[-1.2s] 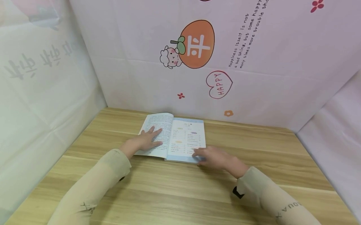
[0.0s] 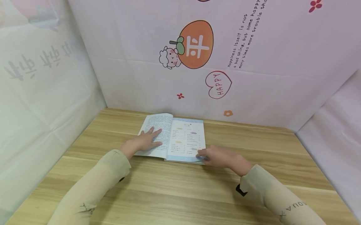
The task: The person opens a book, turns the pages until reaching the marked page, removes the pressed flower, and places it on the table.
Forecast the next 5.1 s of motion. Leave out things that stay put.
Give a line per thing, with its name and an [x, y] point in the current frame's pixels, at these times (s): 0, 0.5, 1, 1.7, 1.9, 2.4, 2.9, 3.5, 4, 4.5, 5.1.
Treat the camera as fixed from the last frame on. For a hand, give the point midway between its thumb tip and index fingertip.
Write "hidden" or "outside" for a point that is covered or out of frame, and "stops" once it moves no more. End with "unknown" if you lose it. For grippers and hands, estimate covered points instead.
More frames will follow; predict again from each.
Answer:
right hand: [204, 159] [206, 154] [203, 140] [192, 139] [187, 142] [179, 150] [174, 156] [169, 162] [166, 165] [163, 166] [161, 167]

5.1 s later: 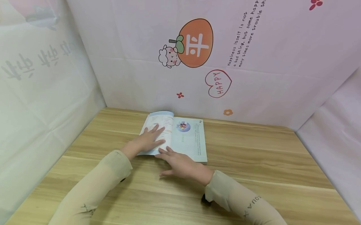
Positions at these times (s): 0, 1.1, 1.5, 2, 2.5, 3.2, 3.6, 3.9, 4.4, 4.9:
right hand: [161, 166] [185, 162] [195, 161] [198, 160] [199, 159] [204, 157] [203, 154] [204, 154] [205, 155] [205, 148]

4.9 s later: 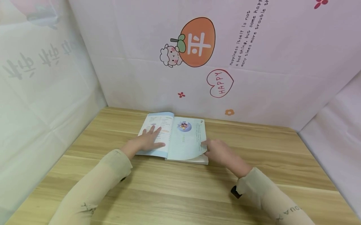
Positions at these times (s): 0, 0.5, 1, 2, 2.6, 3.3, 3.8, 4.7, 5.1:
right hand: [207, 149] [206, 141] [194, 140] [181, 148] [174, 155] [164, 162] [160, 164] [183, 159] [194, 157]

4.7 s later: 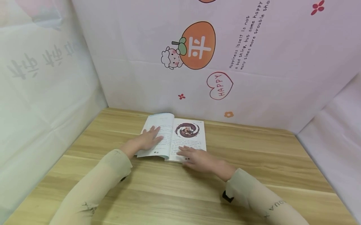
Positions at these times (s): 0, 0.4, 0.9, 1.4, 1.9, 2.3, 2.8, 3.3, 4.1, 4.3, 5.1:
right hand: [183, 159] [194, 157] [201, 160] [205, 159] [205, 157] [205, 152] [199, 142] [194, 135] [183, 140] [181, 142] [172, 150]

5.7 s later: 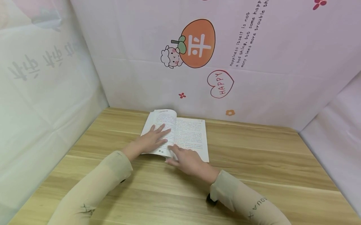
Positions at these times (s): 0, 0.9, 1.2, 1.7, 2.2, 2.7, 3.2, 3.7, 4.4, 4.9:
right hand: [170, 154] [167, 161] [167, 161] [181, 158] [194, 160] [201, 160] [202, 159] [205, 158] [206, 153] [203, 147]

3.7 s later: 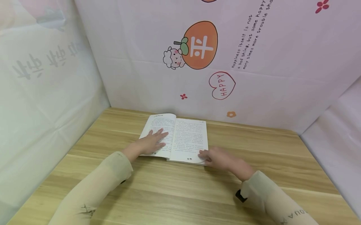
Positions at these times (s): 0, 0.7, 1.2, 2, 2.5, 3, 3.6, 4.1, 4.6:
right hand: [206, 159] [207, 154] [204, 148] [189, 144] [180, 148] [172, 154] [165, 164] [164, 164] [177, 157]

